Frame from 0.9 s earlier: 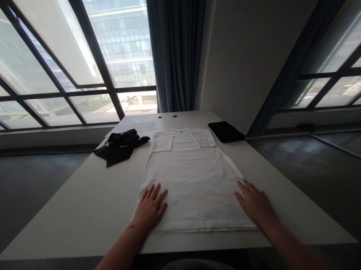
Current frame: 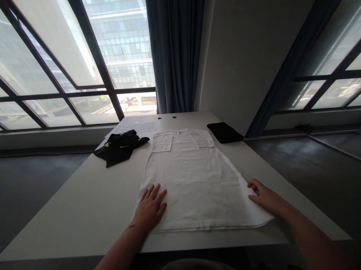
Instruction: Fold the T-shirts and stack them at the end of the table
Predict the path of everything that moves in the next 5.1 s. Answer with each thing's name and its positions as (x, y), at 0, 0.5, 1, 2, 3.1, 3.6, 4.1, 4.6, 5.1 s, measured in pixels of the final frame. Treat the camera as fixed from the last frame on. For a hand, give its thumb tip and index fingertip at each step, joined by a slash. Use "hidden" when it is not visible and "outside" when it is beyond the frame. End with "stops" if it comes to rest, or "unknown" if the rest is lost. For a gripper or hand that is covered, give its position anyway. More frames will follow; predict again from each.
white T-shirt: (191, 178) (181, 178) (180, 178) (179, 175) (177, 179) (176, 180) (176, 174) (179, 181) (179, 182)
left hand: (162, 204)/(166, 191) (162, 203)/(165, 191) (165, 204)/(168, 192) (199, 197)/(205, 194) (197, 204)/(197, 201) (198, 200)/(194, 196) (188, 192)/(190, 185) (156, 211)/(157, 196) (141, 216)/(140, 201)
right hand: (250, 194)/(247, 189) (215, 187)/(205, 179) (196, 182)/(193, 178) (200, 138)/(199, 134) (188, 144)/(187, 140) (190, 169)/(188, 160) (212, 231)/(202, 208) (232, 232)/(222, 226) (239, 231)/(234, 229)

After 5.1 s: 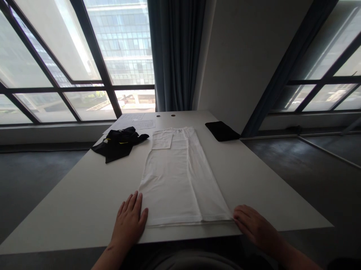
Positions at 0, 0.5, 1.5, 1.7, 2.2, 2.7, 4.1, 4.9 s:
white T-shirt: (179, 177) (179, 177) (172, 177) (169, 177) (169, 174) (181, 171) (183, 177) (183, 175)
left hand: (143, 209)/(141, 195) (138, 208)/(135, 200) (138, 206)/(137, 211) (137, 210)/(135, 213) (135, 208)/(132, 213) (159, 208)/(158, 206) (169, 178)/(167, 168) (184, 221)/(185, 214)
right hand: (236, 221)/(232, 220) (234, 220)/(227, 218) (155, 151)/(155, 151) (148, 148)/(150, 143) (149, 142)/(149, 142) (169, 135)/(168, 136) (172, 143)/(173, 140) (175, 148)/(173, 147)

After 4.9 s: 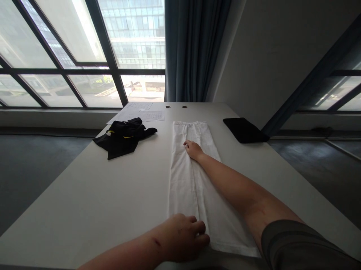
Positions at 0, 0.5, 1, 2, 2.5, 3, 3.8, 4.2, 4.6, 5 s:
white T-shirt: (197, 184) (194, 182) (199, 182) (202, 185) (205, 185) (200, 175) (198, 175) (195, 174) (196, 173) (196, 171)
left hand: (200, 250)/(201, 241) (201, 234)/(206, 216) (190, 236)/(195, 214) (171, 236)/(185, 231) (180, 211)/(176, 211) (173, 188)/(172, 173) (184, 197)/(182, 184) (179, 188)/(181, 174) (176, 171)/(178, 162) (175, 169)/(176, 162)
right hand: (187, 147)/(184, 145) (186, 147)/(183, 146) (229, 214)/(224, 206) (244, 249)/(230, 230) (251, 223)/(253, 233) (231, 189)/(228, 180) (221, 191)/(219, 182) (211, 195)/(209, 180) (216, 192)/(210, 178) (218, 188)/(212, 176)

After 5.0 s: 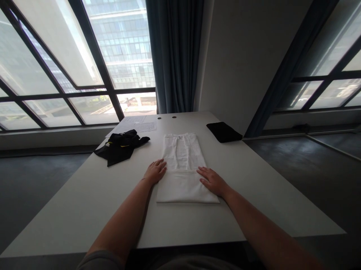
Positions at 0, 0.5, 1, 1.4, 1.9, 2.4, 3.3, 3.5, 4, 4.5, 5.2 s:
white T-shirt: (183, 168) (183, 168) (183, 168) (184, 168) (184, 173) (186, 192) (187, 191) (186, 190) (186, 185) (188, 192) (189, 198)
left hand: (165, 168)/(167, 163) (179, 198)/(183, 184) (171, 203)/(175, 189) (159, 199)/(168, 196) (158, 207)/(168, 203) (160, 212)/(166, 211) (165, 148)/(165, 145) (163, 146)/(164, 143) (162, 153)/(161, 149) (162, 167)/(167, 165) (169, 166)/(168, 158)
right hand: (201, 179)/(196, 171) (201, 179)/(196, 171) (201, 195)/(193, 187) (215, 196)/(203, 190) (216, 209)/(205, 202) (218, 211)/(210, 206) (193, 146)/(191, 143) (194, 145)/(193, 141) (200, 151)/(202, 141) (209, 163)/(201, 163) (199, 163)/(199, 155)

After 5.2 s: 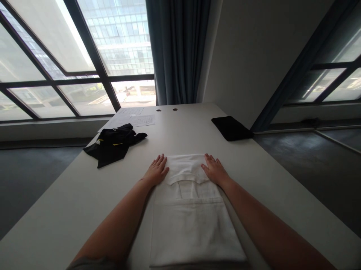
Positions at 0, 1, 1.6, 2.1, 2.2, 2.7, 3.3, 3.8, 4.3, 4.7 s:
white T-shirt: (191, 206) (190, 207) (188, 207) (192, 214) (193, 217) (187, 190) (185, 190) (185, 190) (178, 202) (179, 203)
left hand: (168, 168)/(167, 158) (157, 186)/(159, 176) (153, 257)/(168, 237) (147, 249)/(164, 244) (151, 243)/(161, 238) (159, 174)/(157, 176) (177, 182)/(175, 170) (166, 178)/(166, 169) (173, 186)/(173, 177) (171, 184)/(171, 176)
right hand: (202, 165)/(203, 155) (213, 193)/(208, 188) (232, 236)/(218, 228) (238, 244)/(232, 239) (243, 239)/(238, 235) (210, 171)/(210, 166) (193, 184)/(193, 171) (200, 177)/(206, 166) (189, 184)/(190, 172) (195, 180)/(194, 169)

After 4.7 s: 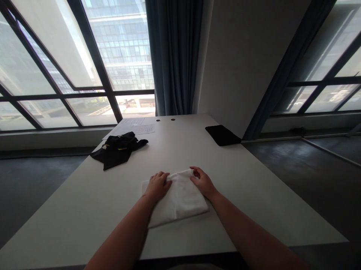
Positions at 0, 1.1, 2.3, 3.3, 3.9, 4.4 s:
white T-shirt: (178, 198) (177, 195) (180, 194) (210, 142) (217, 133) (221, 129)
left hand: (170, 181)/(170, 175) (166, 177)/(168, 175) (166, 177)/(168, 176) (162, 176)/(162, 175) stops
right hand: (191, 177)/(190, 168) (193, 178)/(189, 172) (198, 181)/(192, 176) (207, 123)/(204, 123) unknown

